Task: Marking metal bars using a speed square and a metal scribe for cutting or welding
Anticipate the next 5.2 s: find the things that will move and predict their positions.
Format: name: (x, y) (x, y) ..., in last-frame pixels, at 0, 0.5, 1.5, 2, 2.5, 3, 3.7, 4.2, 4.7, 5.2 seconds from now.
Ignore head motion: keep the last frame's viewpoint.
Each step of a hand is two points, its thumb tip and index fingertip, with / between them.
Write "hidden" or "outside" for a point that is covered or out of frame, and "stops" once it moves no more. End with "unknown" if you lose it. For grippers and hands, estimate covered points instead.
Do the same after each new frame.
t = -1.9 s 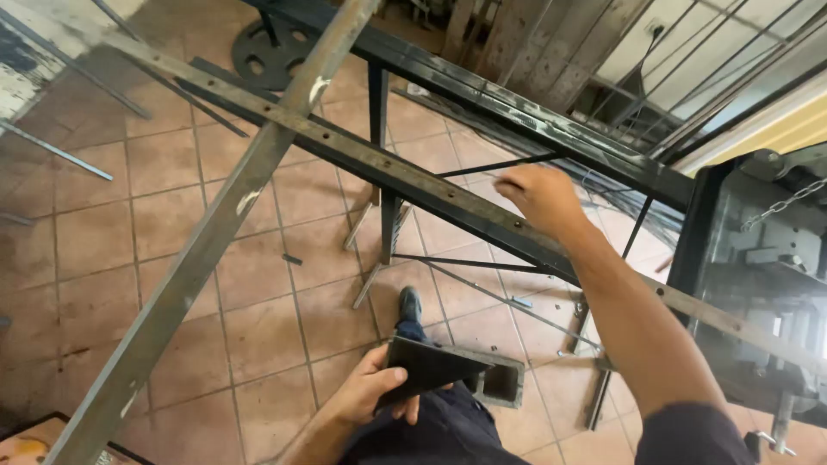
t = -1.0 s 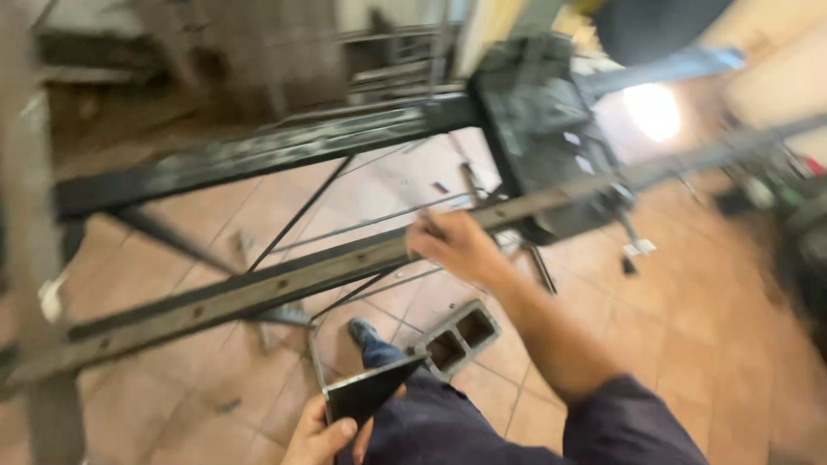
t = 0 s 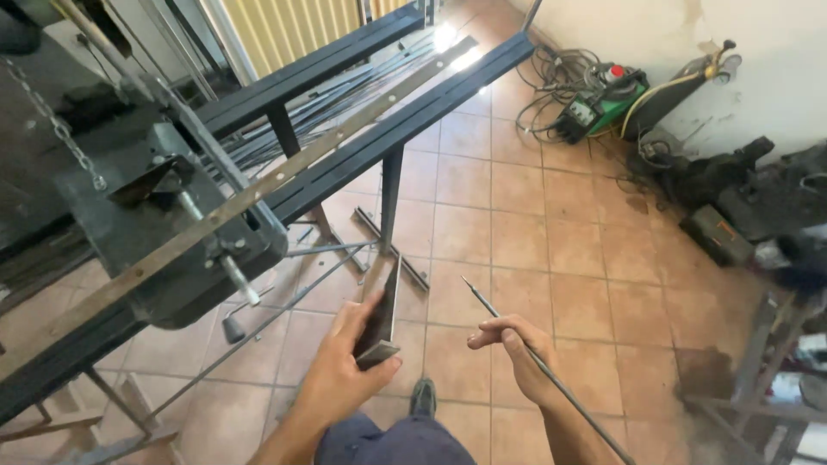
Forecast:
dark triangular metal speed square: (381, 323) (401, 88) (383, 75) (391, 66) (393, 60) (393, 65) (391, 68) (393, 75) (382, 75) (382, 74)
long pointed metal scribe: (548, 372) (581, 123) (468, 34) (458, 34) (504, 10) (487, 38) (477, 41) (508, 52) outside (461, 18)
left hand: (395, 362)/(386, 291) (405, 118)/(386, 62) (403, 99)/(376, 64) (414, 88)/(386, 52) (415, 78)/(388, 49) (412, 82)/(387, 53) (410, 84)/(386, 55) (415, 96)/(386, 62) (403, 93)/(374, 63) (404, 95)/(372, 61)
right hand: (509, 330)/(484, 329) (558, 90)/(528, 85) (422, 18)/(408, 34) (420, 21)/(402, 31) (470, 21)/(447, 31) (439, 56)/(428, 52) (426, 54)/(421, 51) (454, 75)/(451, 77) (499, 8)/(486, 22) (446, 4)/(454, 44)

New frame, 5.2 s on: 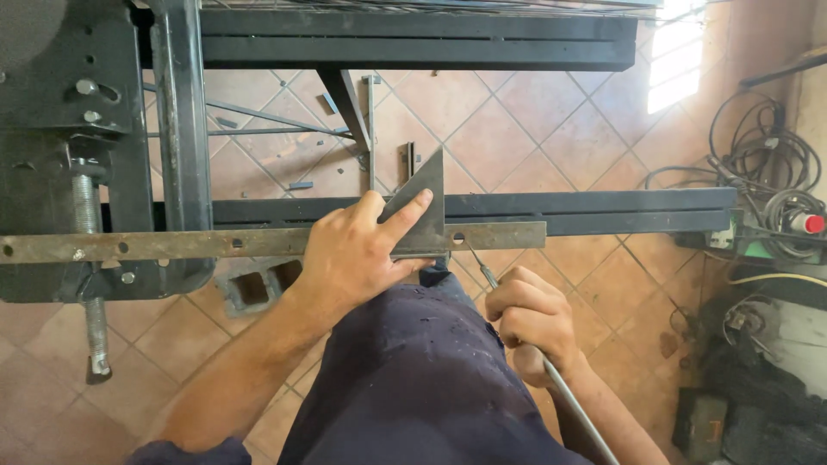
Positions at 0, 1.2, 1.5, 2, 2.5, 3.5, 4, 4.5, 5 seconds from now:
dark triangular metal speed square: (425, 216) (423, 216) (422, 215) (422, 216) (423, 214) (318, 210) stops
long pointed metal scribe: (548, 366) (518, 340) (523, 343) (513, 346) (508, 347) (454, 383) (415, 360) (400, 347) (395, 350)
left hand: (431, 267)/(426, 191) (427, 256)/(428, 191) (427, 260)/(427, 191) (427, 258)/(428, 191) (427, 257)/(428, 190) (322, 260)/(302, 182) (330, 260)/(319, 183) stops
right hand: (532, 355)/(517, 344) (477, 302)/(481, 313) (474, 301)/(479, 313) (463, 299)/(471, 313) (461, 307)/(467, 316) (430, 361)/(421, 356) (378, 325)/(388, 334) (346, 298)/(367, 310) (340, 295)/(363, 307)

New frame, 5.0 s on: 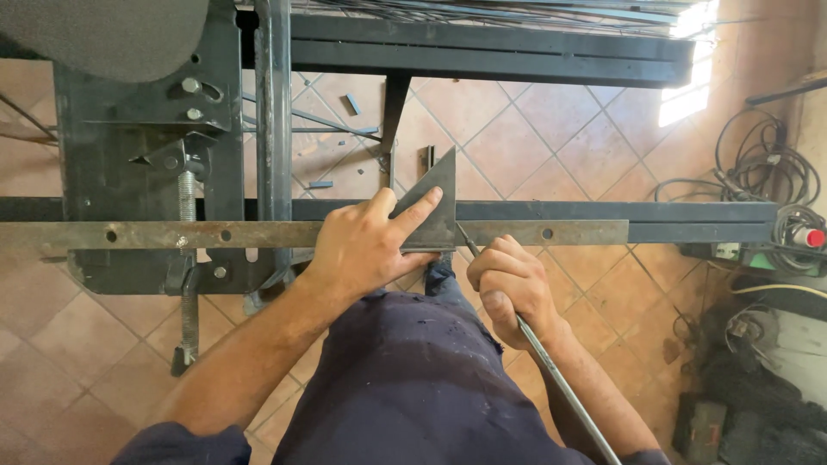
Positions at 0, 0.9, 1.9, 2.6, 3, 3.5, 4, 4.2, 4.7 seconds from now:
dark triangular metal speed square: (435, 213) (431, 206) (410, 208) (410, 208) (409, 208) (410, 206) (410, 208) (410, 207) (425, 204)
long pointed metal scribe: (539, 346) (532, 378) (511, 354) (511, 341) (517, 346) (536, 348) (505, 339) (526, 361) (555, 335)
left hand: (435, 259)/(440, 190) (432, 256)/(430, 185) (410, 253)/(412, 187) (408, 251)/(410, 188) (405, 253)/(408, 190) (407, 251)/(411, 190) (407, 251)/(409, 188) (407, 253)/(411, 189) (420, 251)/(425, 187)
right hand: (491, 294)/(489, 306) (485, 335)/(484, 345) (480, 322)/(476, 331) (450, 287)/(463, 299) (453, 286)/(465, 304) (481, 313)/(495, 324) (456, 278)/(463, 299) (477, 317)/(478, 337) (522, 281)/(511, 309)

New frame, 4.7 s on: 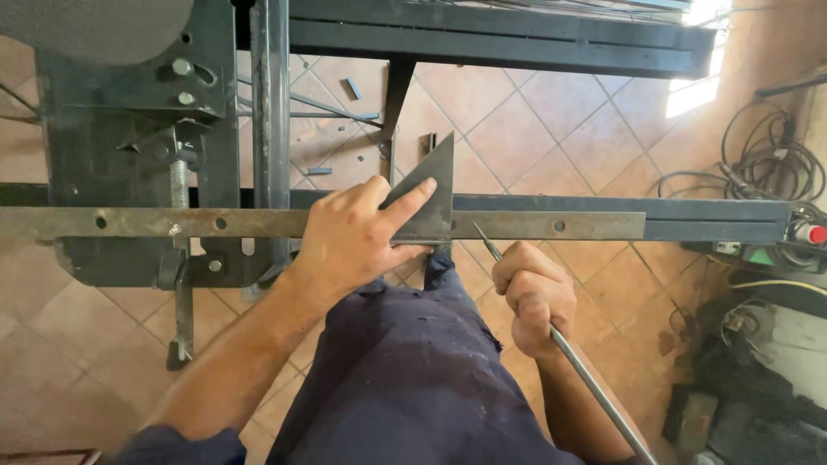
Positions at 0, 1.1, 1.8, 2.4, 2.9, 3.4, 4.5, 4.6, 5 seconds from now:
dark triangular metal speed square: (432, 201) (442, 204) (426, 209) (330, 204) (299, 200) (310, 197) stops
long pointed metal scribe: (565, 346) (554, 343) (558, 387) (495, 403) (461, 374) (401, 333) (390, 326) (392, 326) (372, 334)
left hand: (424, 250)/(432, 184) (438, 251)/(446, 185) (424, 258)/(423, 189) (314, 249)/(321, 187) (268, 249)/(272, 187) (317, 249)/(317, 169) (322, 249)/(322, 168) (323, 247)/(323, 169) (320, 242)/(322, 171)
right hand: (533, 289)/(518, 315) (512, 277)/(501, 300) (517, 329)/(504, 352) (451, 370)/(443, 367) (408, 333)/(403, 333) (339, 301)/(364, 296) (338, 263)/(356, 285) (338, 262)/(356, 284) (310, 273)/(343, 288)

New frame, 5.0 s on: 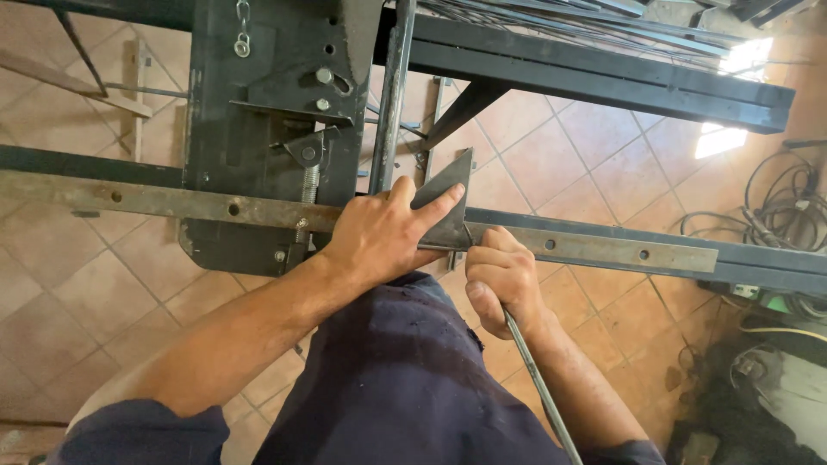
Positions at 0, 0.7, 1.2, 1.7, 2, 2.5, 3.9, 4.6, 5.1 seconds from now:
dark triangular metal speed square: (446, 211) (426, 210) (425, 209) (425, 203) (426, 205) (421, 203) (400, 185) (377, 221) (415, 215)
long pointed metal scribe: (523, 349) (558, 391) (524, 390) (560, 344) (555, 346) (537, 331) (599, 378) (587, 336) (635, 369)
long flat steel bar with drilled holes: (297, 216) (297, 216) (297, 216) (297, 216) (297, 216) (297, 216) (297, 216) (252, 210) (270, 214)
left hand: (446, 255)/(459, 190) (425, 260)/(437, 189) (421, 258)/(440, 190) (425, 246)/(441, 186) (423, 251)/(441, 186) (419, 244)/(435, 183) (403, 233)/(397, 165) (371, 271)/(371, 197) (403, 262)/(416, 191)
right hand: (471, 288)/(481, 302) (522, 368)/(512, 368) (476, 378)/(468, 348) (538, 287)/(506, 292) (523, 282)/(500, 300) (489, 250)/(473, 278) (596, 321)/(554, 325) (590, 225)/(599, 257) (630, 337)/(561, 293)

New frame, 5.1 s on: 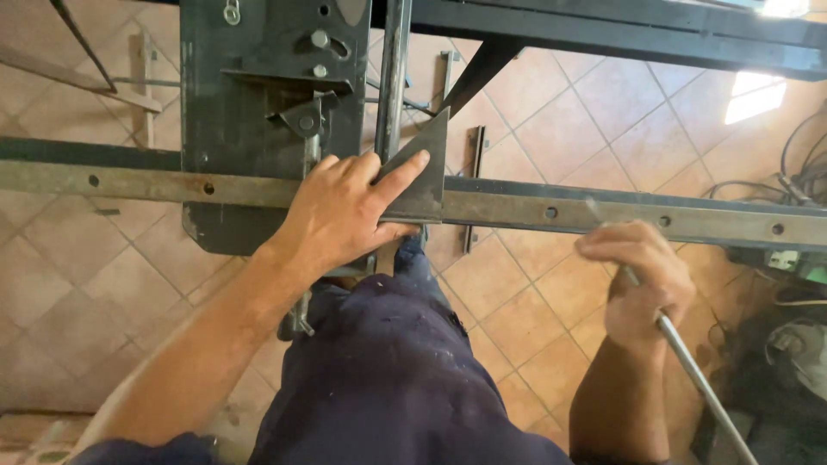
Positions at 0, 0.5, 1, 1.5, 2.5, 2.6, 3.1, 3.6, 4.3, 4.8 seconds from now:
dark triangular metal speed square: (421, 181) (428, 176) (428, 175) (423, 171) (409, 173) (407, 174) (405, 171) (400, 168) stops
long pointed metal scribe: (672, 333) (580, 321) (566, 309) (539, 296) (566, 346) (565, 349) (544, 328) (514, 298) (506, 286) (489, 285)
left hand: (411, 234)/(421, 154) (418, 228)/(431, 160) (419, 225)/(435, 161) (415, 229)/(437, 166) (392, 226)/(415, 163) (389, 225)/(411, 161) (392, 222)/(409, 155) (380, 205)/(410, 158) (388, 208)/(408, 155) (373, 195)/(406, 157)
right hand: (667, 297)/(584, 256) (529, 242)/(502, 274) (516, 240)/(491, 262) (494, 229)/(478, 256) (533, 280)/(508, 317) (533, 284)/(503, 315) (502, 259)/(494, 289) (449, 207)/(451, 248) (448, 202)/(449, 242) (434, 215)/(443, 245)

